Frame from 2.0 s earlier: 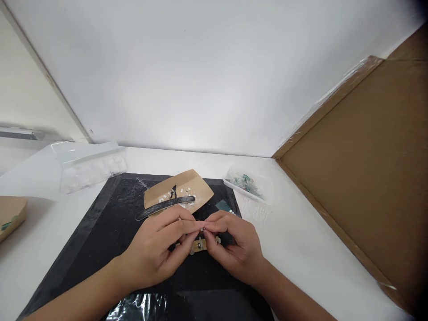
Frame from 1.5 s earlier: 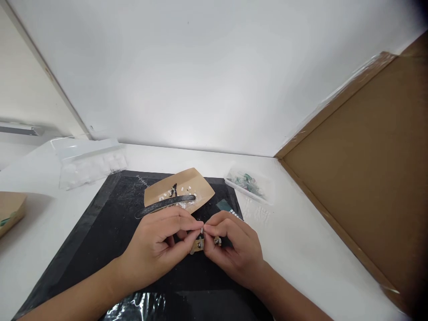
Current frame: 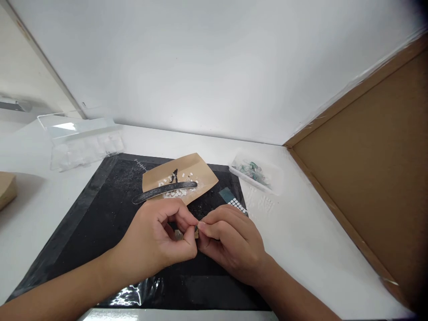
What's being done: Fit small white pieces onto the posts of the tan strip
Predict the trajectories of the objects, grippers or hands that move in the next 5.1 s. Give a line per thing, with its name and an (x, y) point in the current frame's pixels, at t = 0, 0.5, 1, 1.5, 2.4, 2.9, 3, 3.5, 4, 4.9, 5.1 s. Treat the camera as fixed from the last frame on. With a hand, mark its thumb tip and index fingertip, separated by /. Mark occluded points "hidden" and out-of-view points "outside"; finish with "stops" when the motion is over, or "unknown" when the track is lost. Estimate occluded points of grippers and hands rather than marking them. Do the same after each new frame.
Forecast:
small metal clip: (198, 226) (200, 227) (206, 222) (207, 228) (205, 223) (208, 234) (207, 234) (207, 218) (206, 218) (205, 223) (205, 223)
left hand: (191, 233)/(196, 233) (196, 233)/(198, 226) (200, 228)/(208, 223) (201, 229)/(209, 227) (197, 224)/(209, 222) (197, 234)/(215, 230) (196, 232)/(212, 232) (196, 218)/(200, 219) (197, 219)/(209, 217) (198, 223)/(207, 223) (198, 225)/(208, 224)
right hand: (200, 229)/(205, 240) (205, 224)/(209, 235) (210, 225)/(212, 230) (211, 232)/(207, 234) (210, 222)/(210, 229) (214, 230)/(213, 236) (214, 229)/(214, 239) (204, 226)/(203, 220) (209, 221)/(203, 226) (209, 226)/(208, 233) (209, 226)/(209, 234)

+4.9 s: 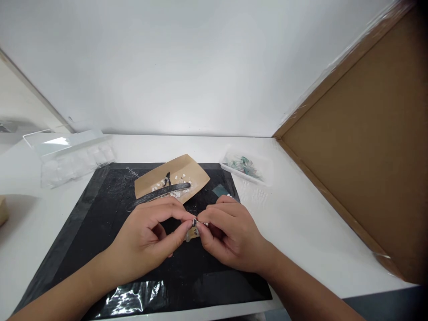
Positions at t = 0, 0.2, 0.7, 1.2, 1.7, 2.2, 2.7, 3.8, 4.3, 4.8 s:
left hand: (189, 223)/(199, 222) (189, 225)/(199, 223) (186, 226)/(196, 230) (187, 226)/(196, 228) (187, 225)/(196, 226) (187, 225)/(196, 228) (186, 227)/(192, 228) (188, 227)/(191, 234) (189, 226)/(194, 228) (188, 227)/(193, 227)
right hand: (200, 224)/(200, 232) (200, 225)/(201, 233) (199, 224)/(201, 232) (200, 223)/(199, 226) (199, 223)/(200, 229) (200, 224)/(204, 233) (200, 226)/(204, 237) (197, 227)/(198, 236) (197, 225)/(195, 232) (202, 217)/(196, 220)

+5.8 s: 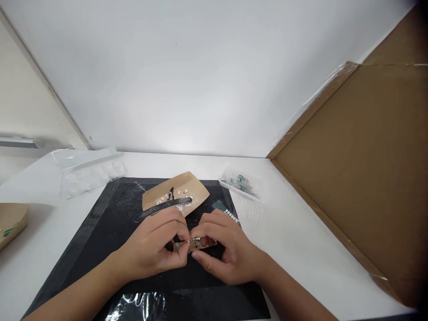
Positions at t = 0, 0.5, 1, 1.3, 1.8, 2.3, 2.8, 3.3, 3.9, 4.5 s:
small metal clip: hidden (193, 241) (195, 234) (199, 234) (197, 231) (196, 228) (195, 229) (191, 233) (193, 234) (195, 233)
left hand: (186, 239)/(189, 242) (187, 244)/(191, 247) (193, 239)/(198, 233) (190, 237)/(199, 235) (189, 241)/(201, 229) (190, 230)/(199, 225) (190, 231)/(198, 226) (186, 235)/(190, 232) (189, 239)/(189, 232) (189, 239)/(190, 235)
right hand: (195, 253)/(192, 244) (194, 242)/(194, 245) (201, 232)/(198, 233) (202, 234)/(198, 230) (201, 232)/(198, 231) (203, 227)/(199, 227) (202, 229)/(199, 228) (196, 233)/(195, 235) (196, 236)/(195, 234) (197, 236)/(196, 236)

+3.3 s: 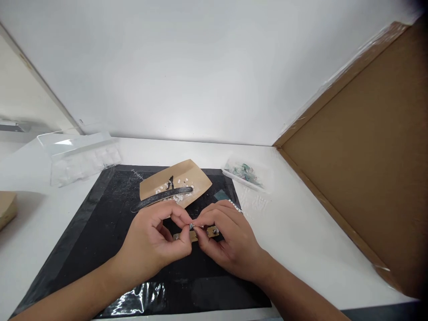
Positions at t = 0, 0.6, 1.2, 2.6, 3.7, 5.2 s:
small metal clip: (192, 226) (195, 227) (197, 227) (202, 223) (198, 233) hidden
left hand: (186, 228)/(191, 225) (190, 232)/(190, 225) (190, 233)/(192, 229) (188, 224)/(205, 222) (194, 241)/(194, 232) (196, 234)/(203, 233)
right hand: (197, 226)/(197, 229) (198, 229)/(197, 228) (199, 230)/(198, 230) (201, 222)/(199, 225) (211, 239)/(211, 229) (201, 232)/(202, 237)

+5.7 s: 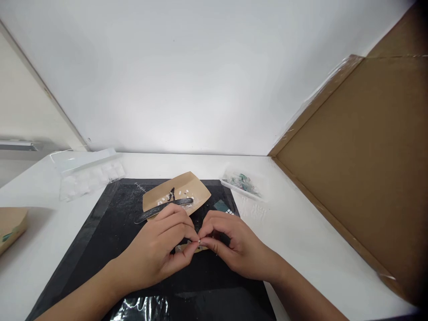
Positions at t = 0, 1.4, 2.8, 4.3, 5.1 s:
small metal clip: (199, 242) (196, 230) (190, 236) (198, 239) (201, 238)
left hand: (193, 241)/(199, 242) (191, 233)/(198, 229) (184, 239)/(187, 238) (192, 240)/(198, 240) (194, 236)/(202, 238)
right hand: (201, 240)/(201, 243) (203, 231)/(200, 231) (194, 236)/(196, 239) (200, 240)/(200, 242) (202, 240)/(201, 244)

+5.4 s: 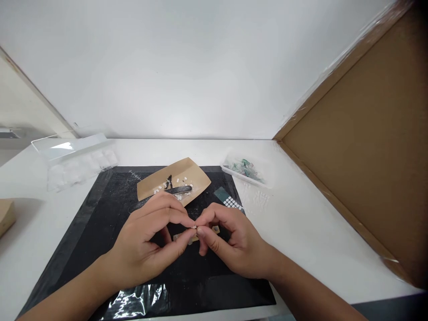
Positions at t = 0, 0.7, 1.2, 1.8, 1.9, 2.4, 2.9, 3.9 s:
left hand: (189, 232)/(198, 225) (187, 224)/(193, 221) (186, 223)/(194, 225) (188, 230)/(193, 234) (188, 231)/(192, 235) (185, 235)/(190, 240) (186, 236)/(191, 242) (189, 233)/(196, 234)
right hand: (199, 232)/(197, 236) (197, 222)/(197, 228) (194, 221)/(198, 230) (191, 234)/(201, 235) (190, 236)/(200, 238) (190, 243)/(199, 241) (190, 244)/(201, 242) (192, 240)/(200, 240)

